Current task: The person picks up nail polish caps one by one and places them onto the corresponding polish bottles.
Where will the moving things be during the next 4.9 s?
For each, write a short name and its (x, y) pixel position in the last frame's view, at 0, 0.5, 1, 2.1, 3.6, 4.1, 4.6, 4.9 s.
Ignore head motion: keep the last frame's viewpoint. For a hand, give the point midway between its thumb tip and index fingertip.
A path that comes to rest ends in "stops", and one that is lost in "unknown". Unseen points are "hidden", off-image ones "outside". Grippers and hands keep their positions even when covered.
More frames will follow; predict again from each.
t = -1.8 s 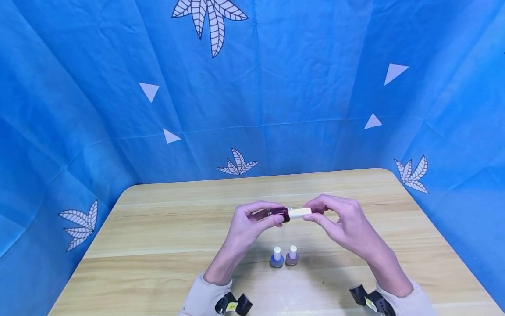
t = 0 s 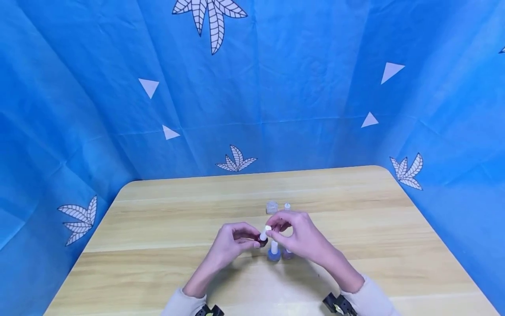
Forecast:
dark red nail polish bottle with white cap: (263, 240) (259, 250) (259, 255) stops
left hand: (257, 240) (254, 253) (253, 257) (254, 217) (267, 209) (266, 210) (265, 208) (263, 204)
right hand: (264, 231) (258, 243) (255, 250) (286, 212) (285, 208) (285, 209) (288, 209) (290, 209)

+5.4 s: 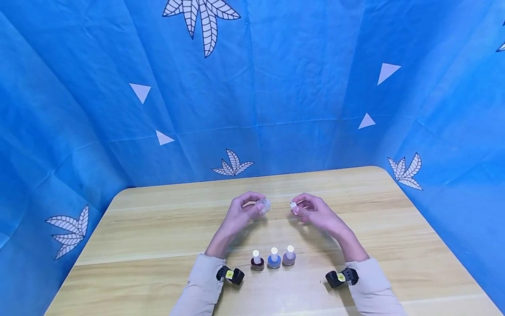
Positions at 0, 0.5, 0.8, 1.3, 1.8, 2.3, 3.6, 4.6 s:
white nail polish brush cap: (294, 207) (299, 198) (301, 195) (305, 194) (304, 194) (299, 196) (293, 199) (288, 202)
left hand: (260, 203) (259, 196) (258, 194) (259, 194) (262, 197) (265, 199) (269, 202) (270, 203)
right hand: (291, 208) (294, 198) (298, 196) (300, 196) (299, 197) (295, 198) (292, 201) (288, 204)

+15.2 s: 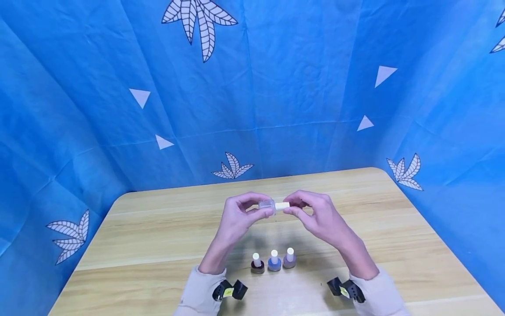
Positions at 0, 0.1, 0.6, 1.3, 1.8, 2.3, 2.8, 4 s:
clear nail polish bottle: (267, 205) (268, 206) (268, 204) (267, 206) (263, 204) (253, 215) (237, 236) (236, 260)
white nail polish brush cap: (282, 205) (283, 206) (283, 204) (282, 205) (278, 204) (265, 211) (246, 231) (240, 253)
left hand: (268, 206) (269, 206) (270, 204) (269, 205) (265, 203) (252, 215) (235, 237) (231, 262)
right hand: (282, 209) (282, 209) (282, 207) (280, 208) (276, 204) (262, 214) (244, 233) (238, 257)

